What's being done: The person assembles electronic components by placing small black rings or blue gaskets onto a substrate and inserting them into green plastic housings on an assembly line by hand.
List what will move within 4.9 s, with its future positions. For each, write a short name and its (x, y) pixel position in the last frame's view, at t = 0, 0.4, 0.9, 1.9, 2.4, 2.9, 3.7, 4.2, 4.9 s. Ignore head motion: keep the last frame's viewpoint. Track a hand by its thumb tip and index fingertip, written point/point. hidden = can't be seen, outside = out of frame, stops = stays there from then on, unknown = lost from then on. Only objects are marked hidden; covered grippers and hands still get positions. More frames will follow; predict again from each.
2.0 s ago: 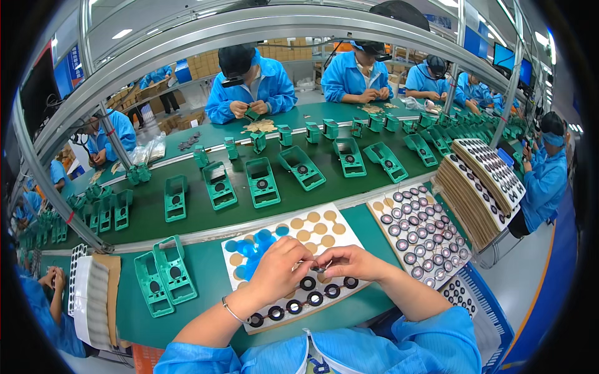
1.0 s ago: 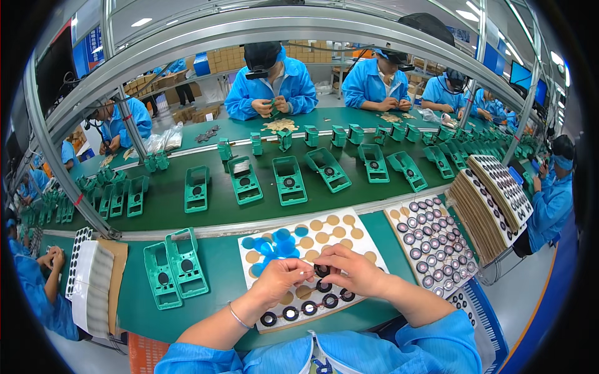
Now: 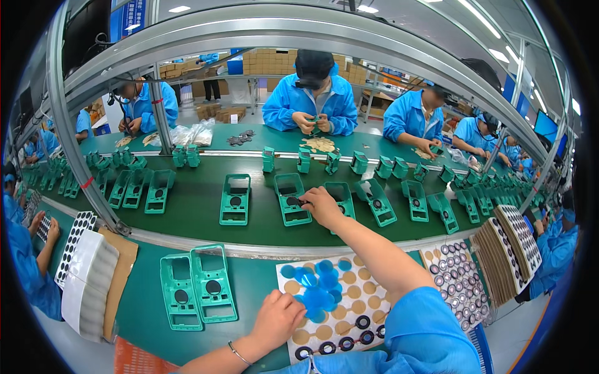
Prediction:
small black round speaker with wires: (302, 202) (294, 201) (297, 202) (303, 203) (372, 199) stops
small black round speaker with wires: (303, 353) (303, 353) (303, 353) (303, 353) (303, 353) (303, 353) (368, 313) (365, 301) (357, 308)
right hand: (305, 207)/(301, 200) (298, 205)/(292, 199) (301, 207)/(295, 202) (314, 215)/(305, 200) (334, 299)/(328, 292) (351, 343)/(350, 338) (375, 291)/(371, 293) (357, 305)/(357, 282) (354, 314)/(356, 299)

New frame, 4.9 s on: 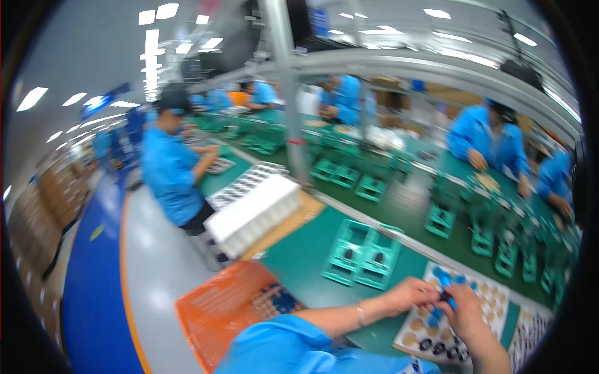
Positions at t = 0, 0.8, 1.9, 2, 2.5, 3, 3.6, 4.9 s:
small black round speaker with wires: (444, 296) (447, 297) (459, 215) (455, 215) (453, 218) (455, 218) (454, 219) (454, 223)
green plastic housing: (440, 217) (440, 217) (440, 217) (440, 217) (440, 217) (460, 187) (458, 186) (459, 194)
left hand: (436, 295)/(436, 300) (433, 299)/(435, 300) (420, 325)/(422, 320) (417, 327)/(423, 319) (418, 325)/(421, 321) (417, 326)/(421, 321) (418, 326)/(421, 321) (421, 315)/(423, 309)
right hand: (438, 306)/(447, 293) (439, 311)/(443, 295) (454, 225)/(456, 218) (452, 223)/(454, 217) (452, 226)/(452, 221) (453, 228)/(454, 223) stops

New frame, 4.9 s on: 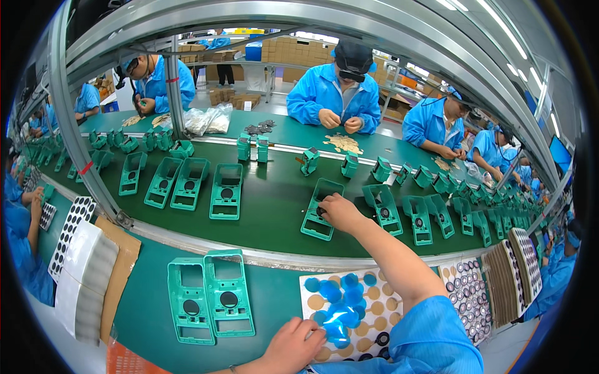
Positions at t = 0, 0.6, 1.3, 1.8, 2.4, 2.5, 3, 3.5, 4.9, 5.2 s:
small black round speaker with wires: (321, 211) (322, 211) (328, 212) (330, 216) (332, 217) (333, 218) (337, 218) (343, 216) (366, 224) (366, 224)
green plastic housing: (322, 209) (326, 209) (331, 210) (332, 214) (334, 215) (335, 216) (337, 216) (343, 214) (367, 221) (367, 221)
left hand: (322, 341)/(321, 335) (306, 216)/(304, 211) (318, 205)/(314, 203) (318, 211)/(316, 210) (320, 213)/(318, 212) (323, 214)/(320, 213) (298, 223)/(297, 215) (211, 295)/(210, 287) (365, 337)/(366, 330) (357, 339)/(357, 337)
right hand: (324, 216)/(322, 208) (326, 216)/(325, 212) (330, 218)/(325, 207) (332, 222)/(331, 217) (333, 225)/(332, 217) (334, 226)/(331, 215) (346, 223)/(338, 203) (349, 223)/(341, 212) (375, 350)/(369, 332) (366, 348)/(370, 329)

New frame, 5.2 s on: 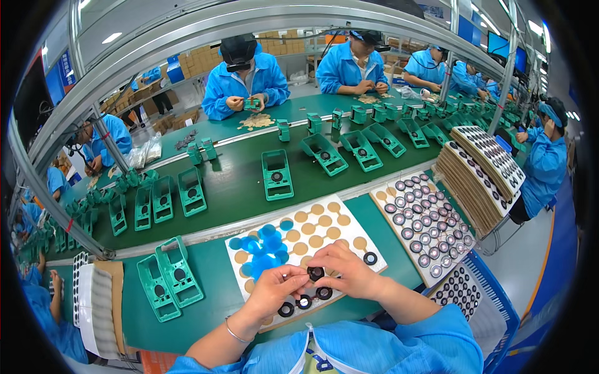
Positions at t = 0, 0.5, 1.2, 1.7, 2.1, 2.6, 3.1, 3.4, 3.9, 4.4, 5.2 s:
small black round speaker with wires: (315, 273) (309, 279) (251, 204) (214, 187) (208, 191) (212, 188) (214, 187) (213, 187) (220, 183) stops
small black round speaker with wires: (285, 309) (285, 309) (285, 309) (285, 309) (285, 309) (285, 309) (285, 309) (285, 309) (285, 309) (285, 309) (284, 294)
left hand: (304, 277)/(306, 276) (297, 279)/(299, 281) (271, 285)/(269, 280) (245, 295)/(242, 292) (255, 306)/(254, 301) (256, 305)/(254, 301) (255, 305)/(254, 300) (257, 305)/(256, 299) (252, 303)/(251, 297) (303, 309)/(302, 304) (279, 281)/(278, 282)
right hand: (317, 284)/(308, 263) (316, 291)/(304, 270) (257, 211)/(252, 202) (216, 193)/(213, 186) (211, 193)/(206, 190) (215, 191)/(213, 190) (216, 195)/(212, 188) (214, 197)/(211, 185) (281, 261)/(278, 250) (312, 294)/(310, 289) (307, 284)/(302, 284)

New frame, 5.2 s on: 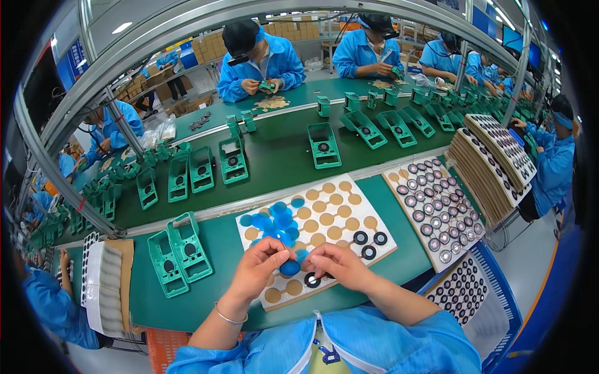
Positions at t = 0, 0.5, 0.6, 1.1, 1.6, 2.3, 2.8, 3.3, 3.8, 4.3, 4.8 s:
small black round speaker with wires: (290, 267) (296, 255) (303, 250) (305, 250) (329, 215) (330, 217) (260, 171) (224, 165) (228, 167) stops
left hand: (287, 254)/(286, 256) (292, 248)/(293, 248) (294, 249)/(294, 248) (294, 248)/(298, 251) (278, 244)/(277, 241) (240, 215)/(239, 210) (233, 265)/(234, 260) (236, 276)/(234, 271) (240, 281)/(239, 275) (239, 279)/(237, 274) (236, 273)/(234, 268)
right hand: (315, 260)/(309, 260) (304, 259)/(295, 253) (305, 258)/(301, 246) (307, 260)/(303, 241) (332, 226)/(329, 209) (332, 229)/(330, 213) (262, 179)/(264, 171) (226, 167)/(225, 163) (230, 169)/(229, 166) (233, 169)/(231, 166) (232, 168)/(232, 161)

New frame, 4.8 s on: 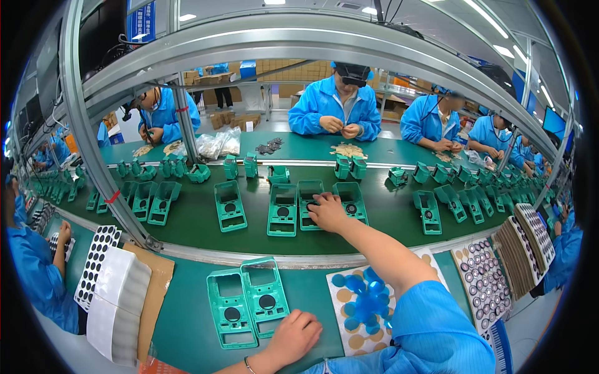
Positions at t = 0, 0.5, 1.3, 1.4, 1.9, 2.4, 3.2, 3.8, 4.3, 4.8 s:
small black round speaker with wires: (312, 208) (315, 205) (332, 207) stops
small black round speaker with wires: (396, 341) (396, 341) (396, 341) (396, 341) (396, 341) (396, 341) (371, 314) (368, 311) (372, 301) (369, 304)
green plastic housing: (351, 205) (351, 205) (351, 205) (362, 208) (397, 218) stops
left hand: (319, 331)/(319, 327) (313, 325)/(312, 322) (305, 320)/(305, 319) (304, 318)/(304, 317) (365, 342)/(370, 334) (397, 332)/(396, 326) (365, 301)/(361, 302) (355, 303)/(353, 301) (360, 307)/(359, 305) (360, 308)/(361, 309)
right hand: (312, 212)/(311, 204) (319, 212)/(316, 205) (330, 209)/(325, 200) (339, 206)/(335, 196) (394, 308)/(389, 298) (421, 308)/(416, 302) (388, 292)/(374, 304) (378, 307)/(367, 308) (370, 314)/(374, 296) (370, 315)/(374, 299)

